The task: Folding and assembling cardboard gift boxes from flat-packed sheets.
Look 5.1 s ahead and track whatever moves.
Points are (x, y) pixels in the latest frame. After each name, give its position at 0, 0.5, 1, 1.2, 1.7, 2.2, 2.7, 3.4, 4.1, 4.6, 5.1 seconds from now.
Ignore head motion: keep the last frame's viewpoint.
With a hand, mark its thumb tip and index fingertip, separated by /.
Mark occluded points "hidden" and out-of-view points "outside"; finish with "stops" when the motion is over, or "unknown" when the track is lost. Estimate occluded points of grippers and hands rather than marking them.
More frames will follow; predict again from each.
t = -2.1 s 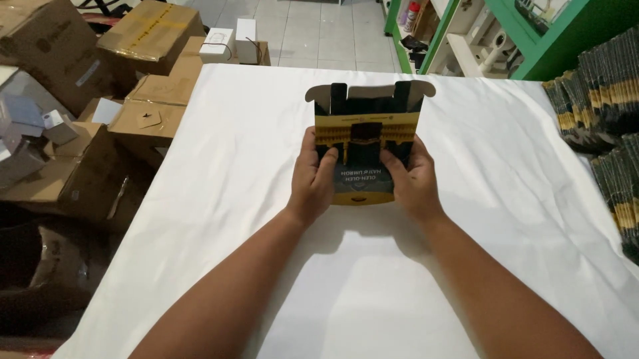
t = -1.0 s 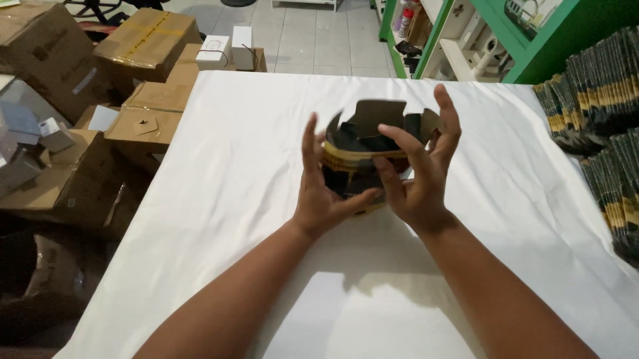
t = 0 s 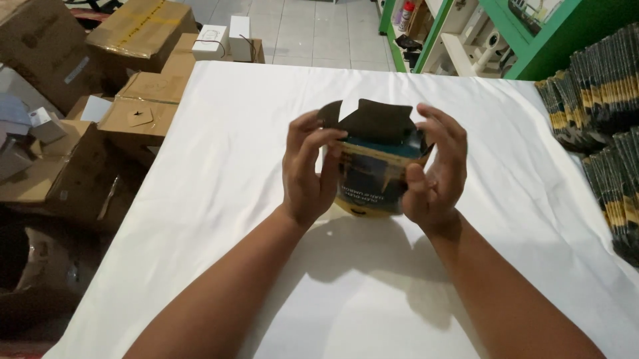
dark green and gold cardboard gift box with cord handle: (374, 164) (381, 153) (379, 153) (377, 153) (378, 153) (372, 155) (378, 161) (373, 157) (371, 157) (379, 144) (381, 151)
left hand: (338, 147)/(346, 137) (391, 184)/(386, 148) (380, 175)/(371, 146) (381, 177)/(367, 144) (374, 172)/(369, 160) (340, 151)/(329, 104) (379, 190)/(383, 159) (382, 191)/(369, 166) (376, 188)/(358, 164) (356, 158)/(347, 143) (364, 167)/(353, 149)
right hand: (406, 163)/(415, 128) (373, 191)/(410, 137) (380, 168)/(384, 144) (383, 166)/(385, 147) (379, 171)/(384, 159) (393, 165)/(414, 155) (404, 164)/(389, 157) (387, 176)/(388, 157) (379, 174)/(388, 171) (388, 158)/(395, 140) (371, 151)/(378, 151)

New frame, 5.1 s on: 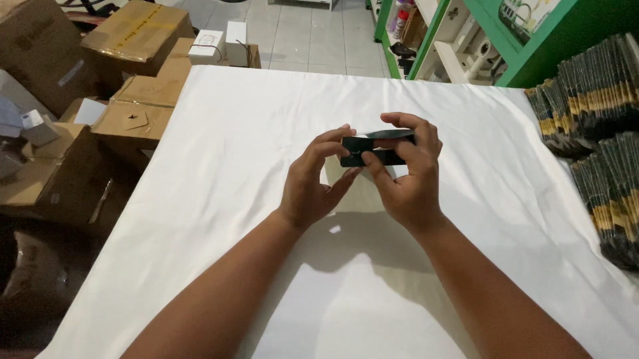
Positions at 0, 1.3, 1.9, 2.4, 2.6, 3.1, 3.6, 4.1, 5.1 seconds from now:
dark green and gold cardboard gift box with cord handle: (375, 156) (371, 156) (370, 158) (357, 152) (358, 153) (355, 156) (354, 154) (358, 150) (360, 161)
left hand: (358, 171)/(348, 153) (357, 164)/(351, 145) (360, 167)/(358, 147) (353, 164)/(354, 153) (357, 167)/(359, 153) (364, 161)/(361, 153) (358, 157)/(353, 154) (356, 158)/(340, 131) (375, 204)/(347, 134)
right hand: (366, 155)/(373, 155) (363, 160)/(375, 158) (362, 162)/(370, 159) (371, 152)/(372, 131) (373, 147)/(377, 134) (372, 156)/(370, 138) (366, 168)/(373, 147) (378, 164)/(383, 140) (381, 167)/(383, 127)

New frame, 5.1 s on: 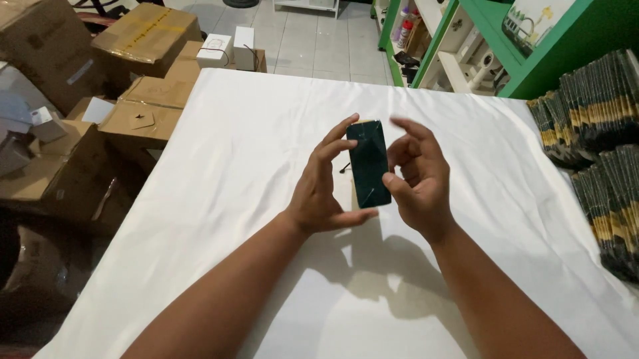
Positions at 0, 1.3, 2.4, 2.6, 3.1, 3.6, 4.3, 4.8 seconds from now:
dark green and gold cardboard gift box with cord handle: (367, 165) (369, 167) (367, 152) (367, 162) (369, 172) (376, 170) (385, 129) (359, 163)
left hand: (381, 207)/(356, 138) (383, 209)/(362, 164) (375, 181)/(336, 127) (362, 177)/(342, 131) (351, 187)/(344, 151) (361, 187)/(348, 167) (357, 176)/(327, 141) (380, 198)/(334, 125)
right hand: (388, 171)/(390, 133) (364, 176)/(369, 144) (370, 169)/(396, 119) (375, 177)/(400, 133) (388, 189)/(409, 166) (396, 191)/(390, 162) (412, 145)/(414, 140) (387, 186)/(399, 146)

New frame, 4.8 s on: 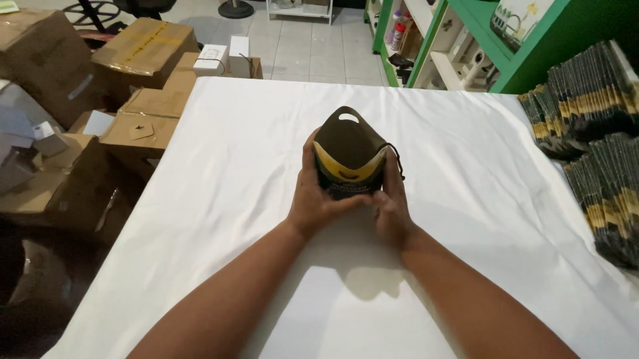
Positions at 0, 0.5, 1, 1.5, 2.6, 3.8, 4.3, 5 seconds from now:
dark green and gold cardboard gift box with cord handle: (350, 163) (356, 165) (354, 163) (361, 178) (364, 181) (366, 177) stops
left hand: (372, 196)/(325, 126) (371, 196)/(328, 130) (373, 196)/(325, 129) (367, 191)/(352, 151) (351, 169)/(340, 155) (347, 158)/(350, 153) (344, 157)/(347, 154) (338, 151)/(347, 164)
right hand: (379, 185)/(390, 145) (422, 118)/(404, 136) (378, 136)/(376, 131) (384, 180)/(385, 157) (398, 172)/(416, 161) (404, 155)/(390, 157) (402, 156)/(381, 151) (378, 156)/(383, 165)

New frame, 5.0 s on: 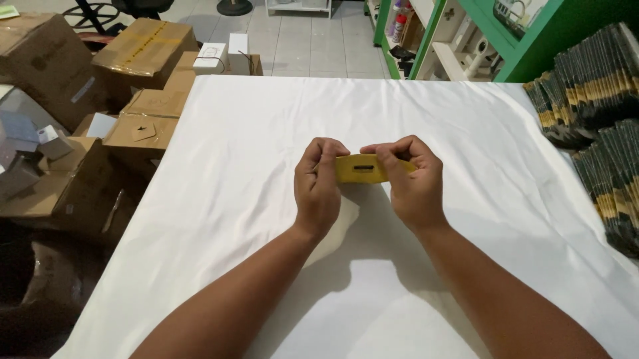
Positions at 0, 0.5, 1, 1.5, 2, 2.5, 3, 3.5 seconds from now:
dark green and gold cardboard gift box with cord handle: (367, 170) (365, 165) (356, 172) (360, 173) (376, 190) (355, 164) (357, 153) (361, 163)
left hand: (336, 145)/(345, 159) (375, 182)/(348, 133) (365, 175)/(349, 148) (368, 183)/(352, 146) (365, 169)/(348, 139) (333, 141)/(309, 134) (343, 158)/(349, 138) (342, 158)/(335, 148)
right hand: (378, 150)/(382, 158) (394, 131)/(375, 138) (376, 153)/(372, 150) (378, 159)/(378, 155) (443, 106)/(460, 82) (383, 140)/(372, 142) (374, 151)/(389, 127) (398, 152)/(389, 151)

